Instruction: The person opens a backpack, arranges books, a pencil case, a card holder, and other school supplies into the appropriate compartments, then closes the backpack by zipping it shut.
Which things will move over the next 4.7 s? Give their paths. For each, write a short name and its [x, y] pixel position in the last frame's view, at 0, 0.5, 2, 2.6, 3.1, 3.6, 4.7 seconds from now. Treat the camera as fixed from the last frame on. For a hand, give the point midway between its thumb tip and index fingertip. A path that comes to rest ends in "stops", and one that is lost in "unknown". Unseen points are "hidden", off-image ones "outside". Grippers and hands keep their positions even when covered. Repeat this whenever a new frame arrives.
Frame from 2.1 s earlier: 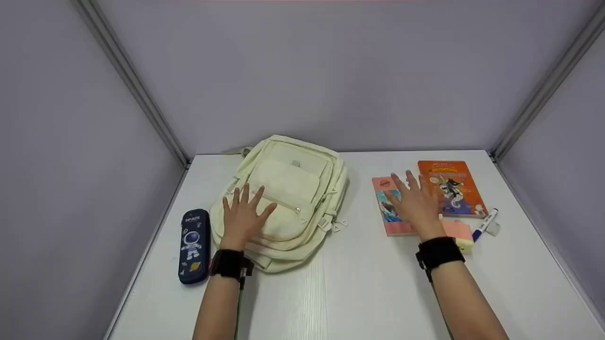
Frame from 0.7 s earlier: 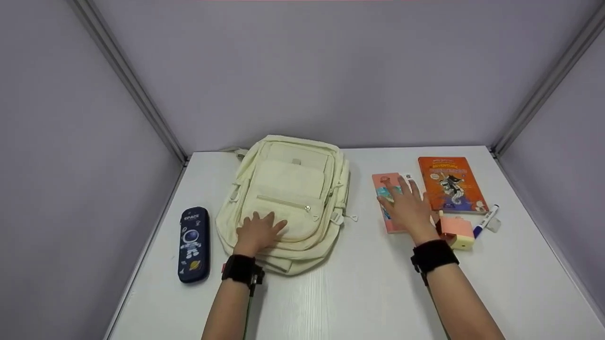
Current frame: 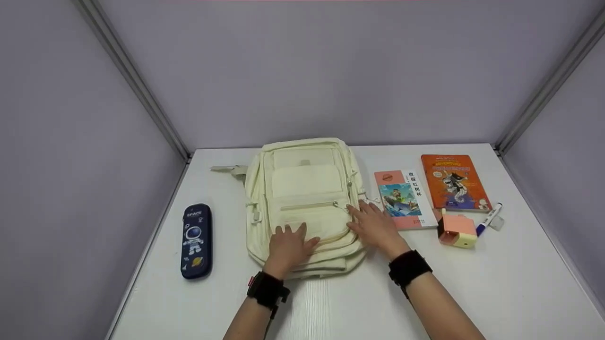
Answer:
right hand: [347, 215] [341, 232] [366, 198] [371, 201] [370, 208] [373, 218] [373, 251]

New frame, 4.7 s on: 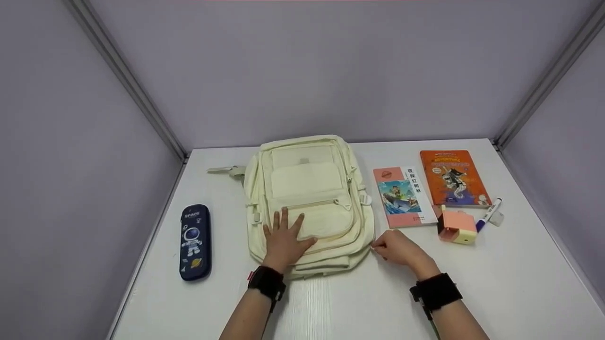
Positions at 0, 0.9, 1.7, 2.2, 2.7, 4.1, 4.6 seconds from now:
left hand: [308, 226] [323, 223] [324, 220] [325, 219] [323, 218] [328, 251] [321, 239]
right hand: [373, 250] [374, 227] [362, 235] [343, 245] [332, 248] [338, 234] [337, 220]

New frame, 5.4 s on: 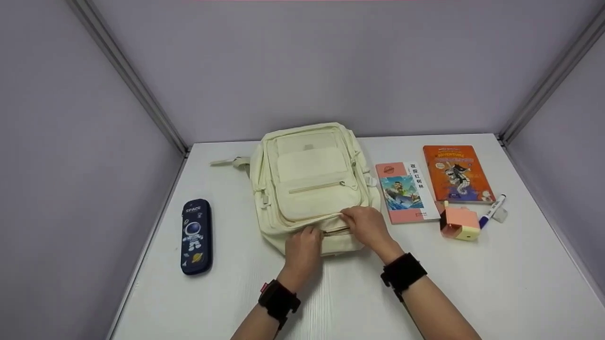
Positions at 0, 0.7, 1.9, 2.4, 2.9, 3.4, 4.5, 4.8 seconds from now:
left hand: [318, 236] [288, 239] [261, 247] [254, 238] [249, 221] [249, 214] [291, 217] [316, 239]
right hand: [338, 216] [341, 219] [310, 237] [314, 242] [316, 243] [316, 245] [334, 237] [337, 234]

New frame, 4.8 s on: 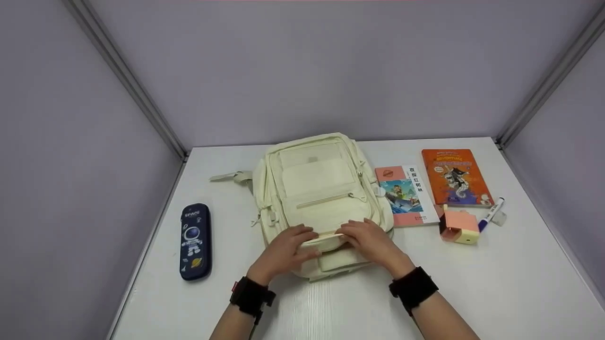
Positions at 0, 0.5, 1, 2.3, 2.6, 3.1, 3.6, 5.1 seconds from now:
cream backpack: [321, 204] [322, 207] [319, 216] [317, 211] [315, 212] [311, 210] stops
pink and white book: [407, 195] [407, 195] [407, 195] [407, 195] [403, 194] [392, 204] [389, 211] [393, 211]
left hand: [316, 244] [307, 237] [296, 219] [275, 184] [270, 183] stops
right hand: [337, 238] [338, 230] [349, 212] [386, 200] [385, 207] [381, 223] [402, 217] [412, 214]

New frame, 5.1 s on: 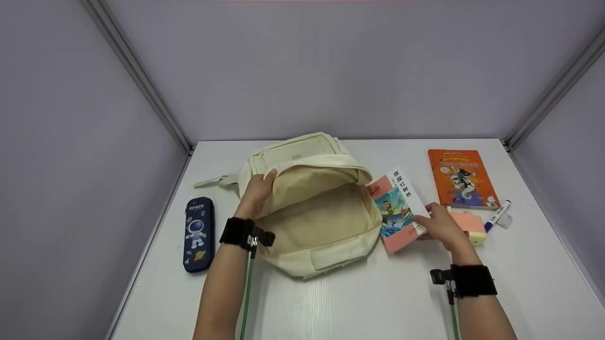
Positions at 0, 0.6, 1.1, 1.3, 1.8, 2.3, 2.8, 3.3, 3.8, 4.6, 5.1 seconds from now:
pink and white book: [398, 210] [402, 204] [359, 217] [353, 219] [347, 214] [341, 211] [331, 206] stops
left hand: [273, 176] [275, 173] [286, 172] [287, 171] [289, 170] [289, 170] [289, 170] [284, 172] stops
right hand: [417, 214] [431, 201] [385, 213] [377, 216] [372, 212] [367, 214] [354, 210] [368, 201] [424, 194] [432, 199] [423, 196]

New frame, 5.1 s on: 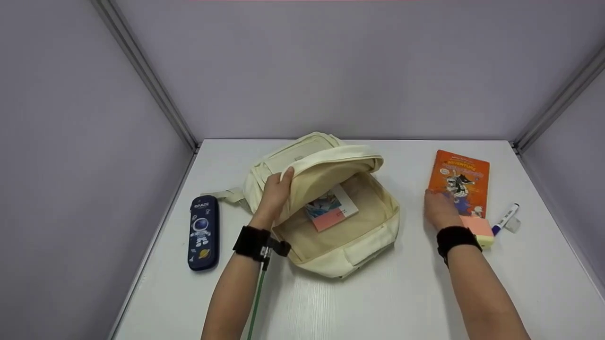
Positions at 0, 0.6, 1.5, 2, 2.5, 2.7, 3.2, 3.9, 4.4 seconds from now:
orange book: [459, 182] [445, 182] [417, 189] [415, 189] [415, 189] [415, 188] [414, 186] [410, 178] [411, 175]
right hand: [429, 198] [416, 201] [401, 216] [419, 210] [431, 207] [431, 208] [430, 208] [427, 192] [434, 175]

